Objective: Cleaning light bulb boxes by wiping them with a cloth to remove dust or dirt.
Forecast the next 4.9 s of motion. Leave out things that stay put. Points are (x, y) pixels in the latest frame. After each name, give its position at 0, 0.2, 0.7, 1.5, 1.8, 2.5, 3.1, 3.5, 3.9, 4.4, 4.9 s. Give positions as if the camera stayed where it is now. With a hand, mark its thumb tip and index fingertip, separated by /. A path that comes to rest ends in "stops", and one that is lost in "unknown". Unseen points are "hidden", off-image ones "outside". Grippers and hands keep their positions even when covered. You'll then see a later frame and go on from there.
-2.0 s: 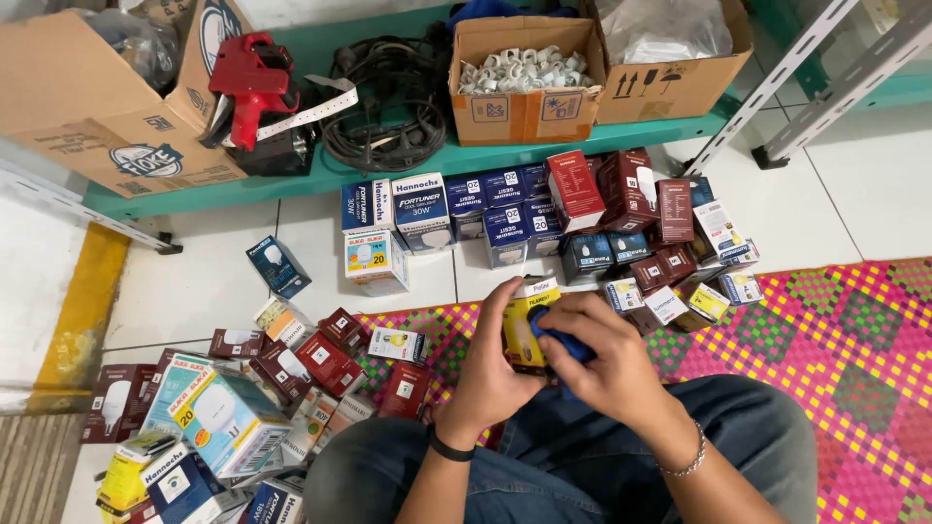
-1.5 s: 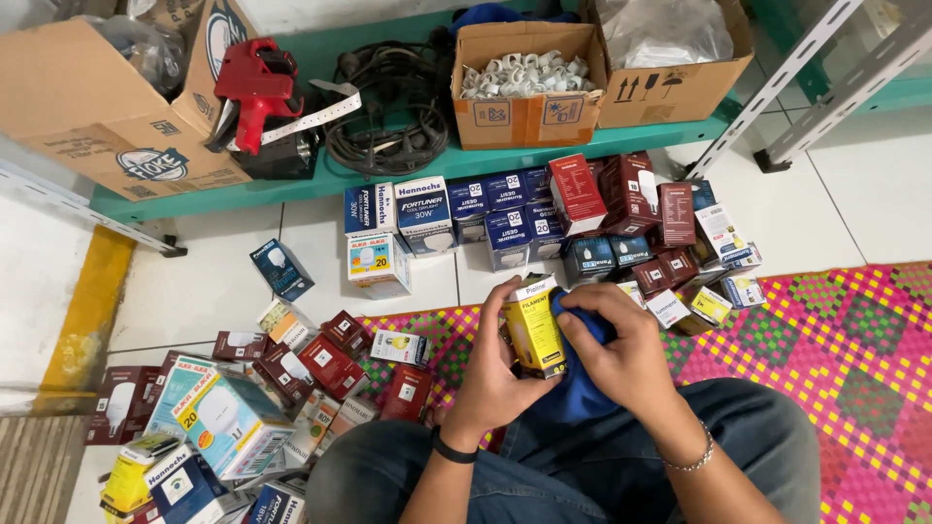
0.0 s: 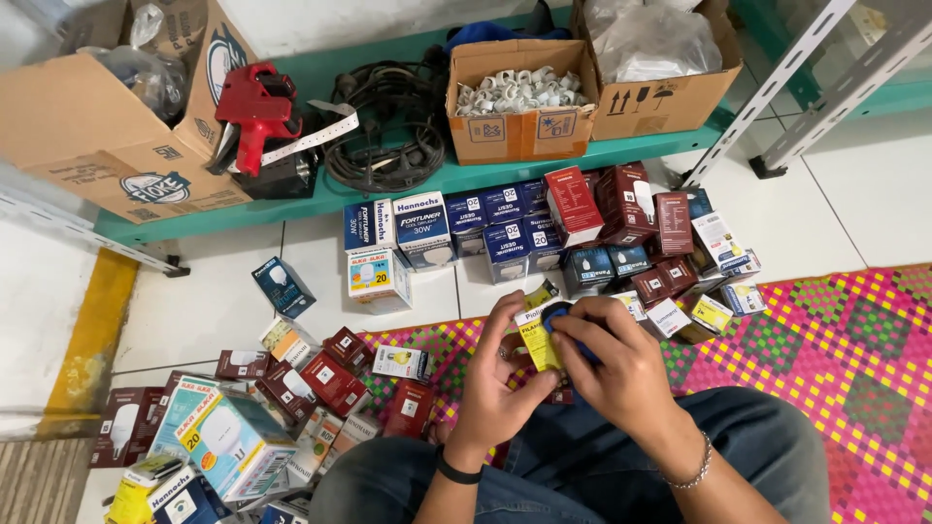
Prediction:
yellow and white light bulb box: (540, 335) (539, 331) (547, 342) (536, 333) (531, 322) (525, 340) (532, 346) (529, 326) (535, 340) (540, 350) (481, 366)
blue cleaning cloth: (571, 338) (568, 342) (573, 339) (573, 361) (556, 339) (563, 371) (583, 370) (567, 361) (570, 364) (562, 363) (566, 383)
left hand: (553, 379)/(525, 302) (537, 368)/(516, 299) (543, 373)/(529, 306) (538, 360)/(510, 291) (534, 352)/(501, 291) (515, 360)/(506, 288) (543, 404)/(507, 294) (536, 387)/(491, 292) (554, 393)/(522, 315) (533, 394)/(519, 309) (544, 367)/(504, 295)
right hand: (559, 338)/(558, 324) (554, 346)/(553, 331) (561, 338)/(560, 322) (557, 341)/(553, 324) (549, 358)/(542, 343) (555, 380)/(541, 349) (568, 338)/(562, 321) (558, 362)/(546, 347) (561, 352)/(555, 335) (557, 374)/(549, 357) (565, 341)/(565, 317)

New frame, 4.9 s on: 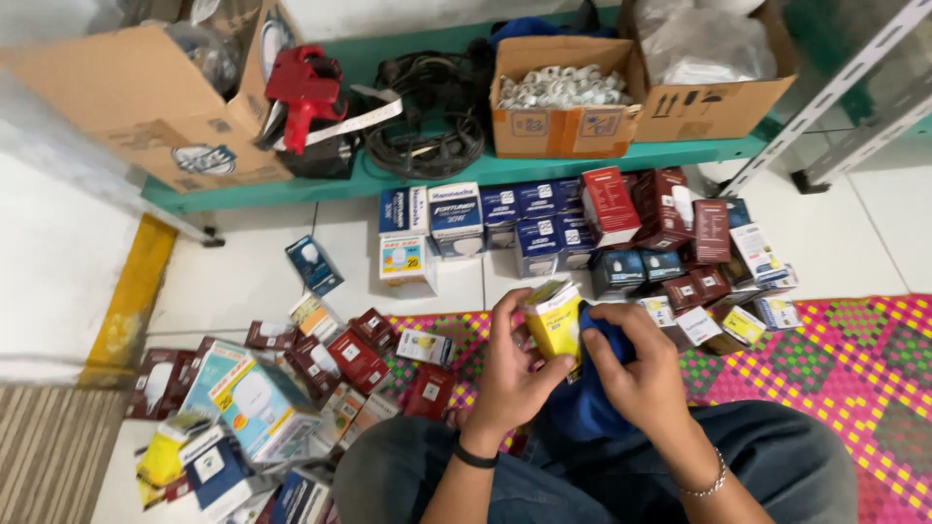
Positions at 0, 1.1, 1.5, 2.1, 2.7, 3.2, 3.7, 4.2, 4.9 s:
yellow and white light bulb box: (555, 323) (528, 241) (515, 241) (364, 323) stops
blue cleaning cloth: (590, 381) (566, 324) (527, 333) (558, 341) (563, 344) (596, 361) (599, 347) (575, 325) (579, 332)
navy Sunsonic light bulb box: (537, 246) (537, 246) (537, 246) (557, 245) (542, 261) (575, 302) stops
left hand: (569, 364)/(534, 290) (520, 289)/(491, 273) (494, 292)/(471, 269) (544, 285)/(526, 251) (545, 294)/(506, 257) (548, 336)/(519, 278) (567, 357)/(538, 283) (560, 359)/(526, 278) (564, 361)/(525, 280)
right hand: (591, 340)/(593, 316) (538, 291)/(532, 282) (505, 295)/(497, 285) (560, 273)/(555, 260) (563, 277)/(556, 264) (584, 302)/(583, 285) (580, 317)/(583, 299) (586, 339)/(579, 311) (579, 349)/(574, 326)

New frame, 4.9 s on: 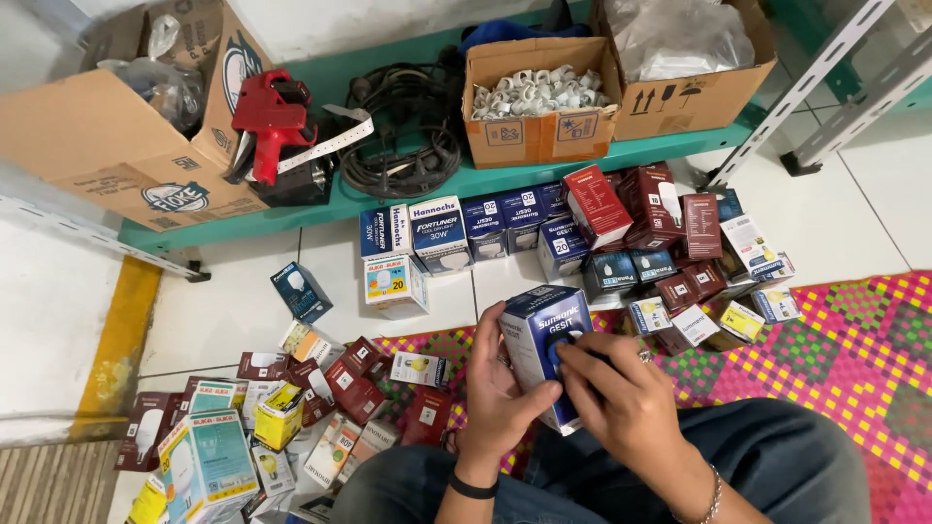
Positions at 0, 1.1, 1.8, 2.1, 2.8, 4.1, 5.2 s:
blue cleaning cloth: (568, 355) (582, 335) (569, 367) (583, 357) (599, 345) (576, 358) (596, 384)
navy Sunsonic light bulb box: (549, 357) (559, 352) (562, 333) (558, 339) (553, 343) (551, 345) (560, 378)
left hand: (554, 387)/(508, 301) (561, 393)/(513, 307) (563, 376)/(529, 312) (566, 384)/(539, 320) (568, 383)/(548, 337) (524, 337)/(479, 293) (561, 402)/(505, 310)
right hand: (569, 373)/(562, 350) (577, 341)/(575, 320) (564, 381)/(555, 361) (578, 357)/(574, 342) (587, 336)/(587, 314) (556, 354)/(552, 342) (577, 362)/(571, 346)

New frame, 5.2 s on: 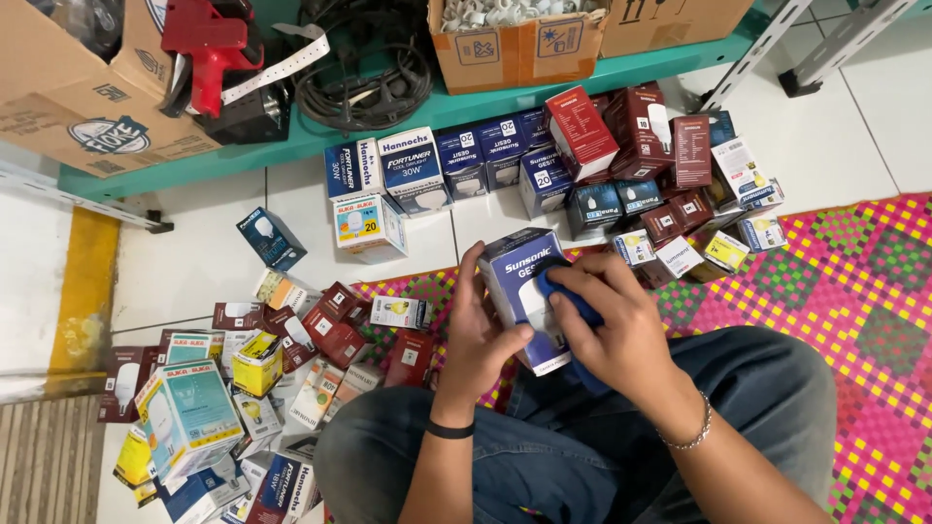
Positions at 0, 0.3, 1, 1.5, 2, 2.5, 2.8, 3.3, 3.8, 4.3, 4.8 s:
blue cleaning cloth: (574, 313) (541, 320) (548, 311) (546, 290) (585, 298) (553, 306) (555, 296) (535, 303) (557, 276) (541, 286) (523, 293)
left hand: (539, 334)/(482, 245) (521, 330)/(474, 252) (526, 329)/(478, 248) (535, 331)/(486, 247) (540, 348)/(501, 256) (547, 337)/(512, 267) (537, 339)/(524, 264) stops
right hand: (555, 292)/(548, 277) (534, 322)/(528, 310) (539, 311)/(531, 294) (533, 299)/(527, 287) (569, 278)/(563, 263) (543, 311)/(539, 302) (547, 300)/(544, 294) (529, 316)/(523, 304) (554, 281)/(548, 271) (546, 293)/(536, 288) (529, 304)/(520, 303)

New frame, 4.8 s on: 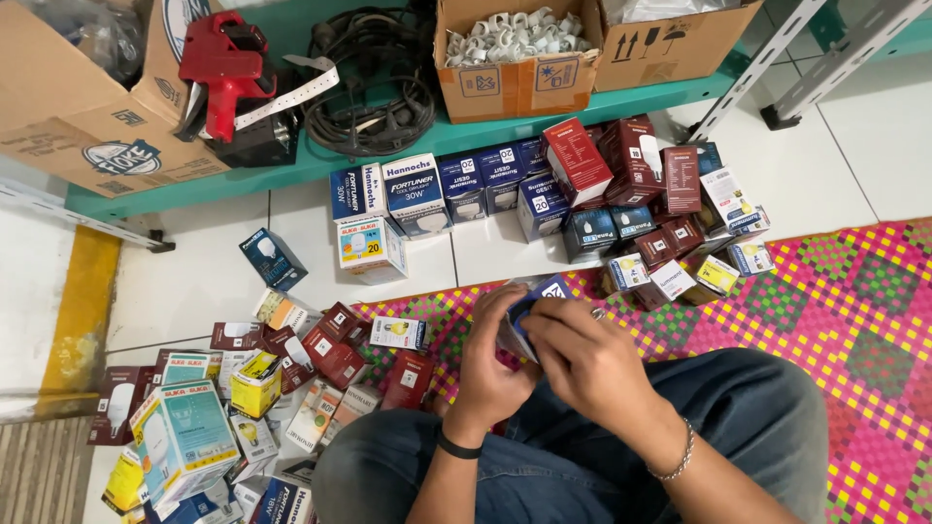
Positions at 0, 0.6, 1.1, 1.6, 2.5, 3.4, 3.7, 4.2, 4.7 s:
blue cleaning cloth: (524, 317) (557, 304) (563, 327) (574, 299) (541, 337) (585, 361) (600, 387) (545, 367) (542, 362)
navy Sunsonic light bulb box: (533, 314) (524, 317) (531, 300) (536, 314) (521, 323) (542, 344) (554, 358) (522, 347) (524, 349)
left hand: (539, 349)/(530, 289) (541, 355)/(516, 285) (536, 333)/(539, 291) (548, 341)/(548, 311) (508, 313)/(483, 268) (528, 348)/(509, 285) (536, 359)/(519, 289) (505, 338)/(483, 284) (506, 340)/(487, 287)
right hand: (531, 328)/(521, 327) (550, 303)/(542, 298) (546, 310)/(541, 306) (560, 280)/(557, 279) (538, 350)/(533, 346) (564, 334)/(562, 313) (597, 318)/(596, 301) (540, 387)/(533, 366) (546, 377)/(538, 365)

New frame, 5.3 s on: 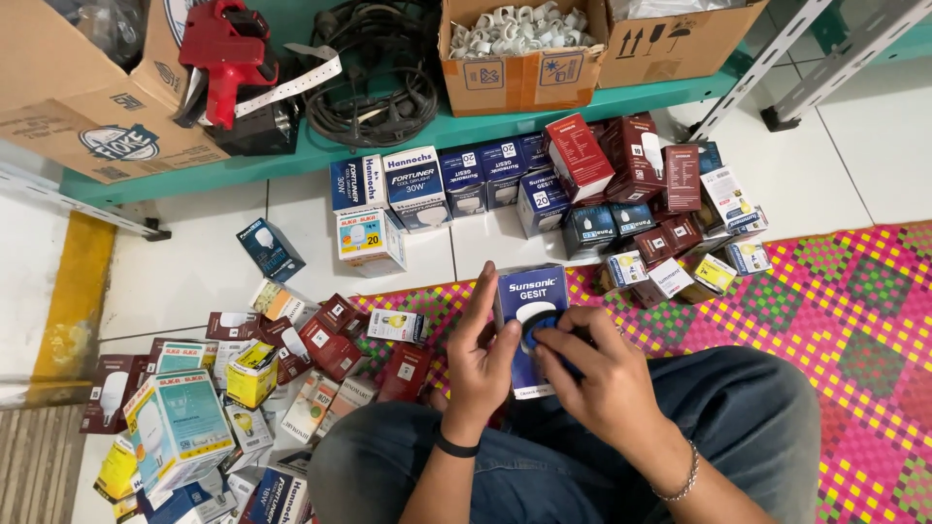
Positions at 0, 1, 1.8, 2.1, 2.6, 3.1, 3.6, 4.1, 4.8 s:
blue cleaning cloth: (545, 332) (578, 309) (556, 302) (581, 300) (544, 353) (580, 388) (582, 375) (588, 355) (580, 349)
navy Sunsonic light bulb box: (533, 329) (553, 333) (550, 343) (545, 339) (517, 314) (533, 329) (534, 330) (544, 333) (546, 326)
left hand: (519, 326)/(497, 275) (551, 335)/(521, 279) (554, 355)/(526, 290) (544, 342)/(516, 284) (500, 315)/(471, 266) (511, 322)/(492, 273) (518, 321)/(501, 269) (527, 325)/(519, 281) (566, 355)/(527, 286)
right hand: (543, 354)/(540, 337) (566, 308)/(560, 293) (553, 308)/(543, 298) (567, 298)/(564, 286) (539, 373)/(536, 356) (575, 340)/(573, 320) (567, 321)/(565, 306) (568, 311)/(569, 295) (569, 337)/(566, 319)

